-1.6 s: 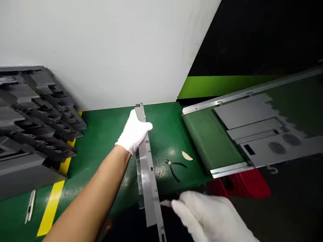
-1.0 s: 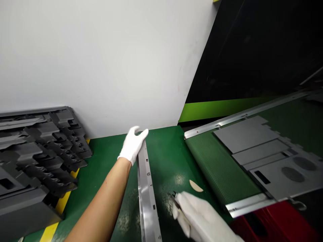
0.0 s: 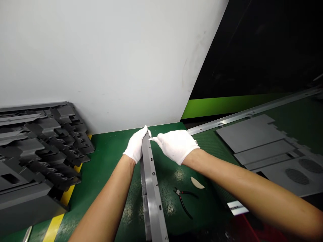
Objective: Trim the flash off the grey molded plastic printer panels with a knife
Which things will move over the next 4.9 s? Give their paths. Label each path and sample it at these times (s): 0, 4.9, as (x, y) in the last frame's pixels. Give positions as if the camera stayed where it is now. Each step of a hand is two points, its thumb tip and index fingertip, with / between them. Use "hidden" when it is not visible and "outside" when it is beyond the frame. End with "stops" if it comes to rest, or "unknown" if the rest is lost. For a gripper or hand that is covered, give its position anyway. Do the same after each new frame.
grey plastic printer panel: (152, 188) outside

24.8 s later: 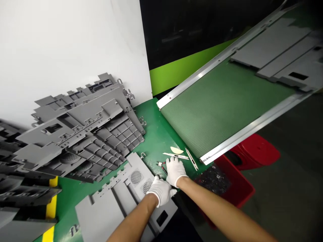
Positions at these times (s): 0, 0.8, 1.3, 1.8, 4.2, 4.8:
grey plastic printer panel: (124, 202) (134, 204) (134, 205) (133, 201) (135, 203) (139, 193)
red and black side cutters: (164, 166) (183, 206) (180, 202) (180, 201) (190, 198) (186, 200)
left hand: (177, 191)/(170, 188) (176, 185)/(174, 188) (176, 188)/(175, 189) (174, 187)/(174, 188) (111, 212)/(107, 229) (188, 184)/(178, 187)
right hand: (169, 175)/(168, 160) (193, 218)/(186, 209) (183, 209)/(186, 207) (184, 205)/(186, 203) (195, 206)/(196, 207) (190, 207)/(190, 205)

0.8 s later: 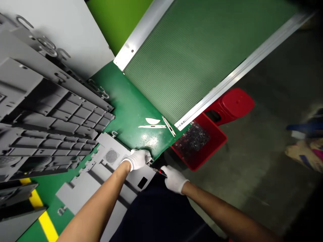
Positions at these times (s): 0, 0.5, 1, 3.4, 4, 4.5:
grey plastic printer panel: (103, 188) (103, 189) (102, 186) (114, 181) (109, 177) (111, 176)
red and black side cutters: (159, 172) (158, 169) (157, 169) (166, 164) (163, 166) (162, 166)
left hand: (150, 158)/(149, 161) (151, 161)/(150, 161) (149, 160)/(149, 161) (86, 198)/(87, 210) (162, 155)/(153, 159) (159, 154)/(153, 158)
right hand: (168, 179)/(162, 173) (160, 175)/(163, 172) (161, 172)/(163, 169) (171, 170)/(172, 170) (166, 171)/(167, 170) (168, 173)/(167, 169)

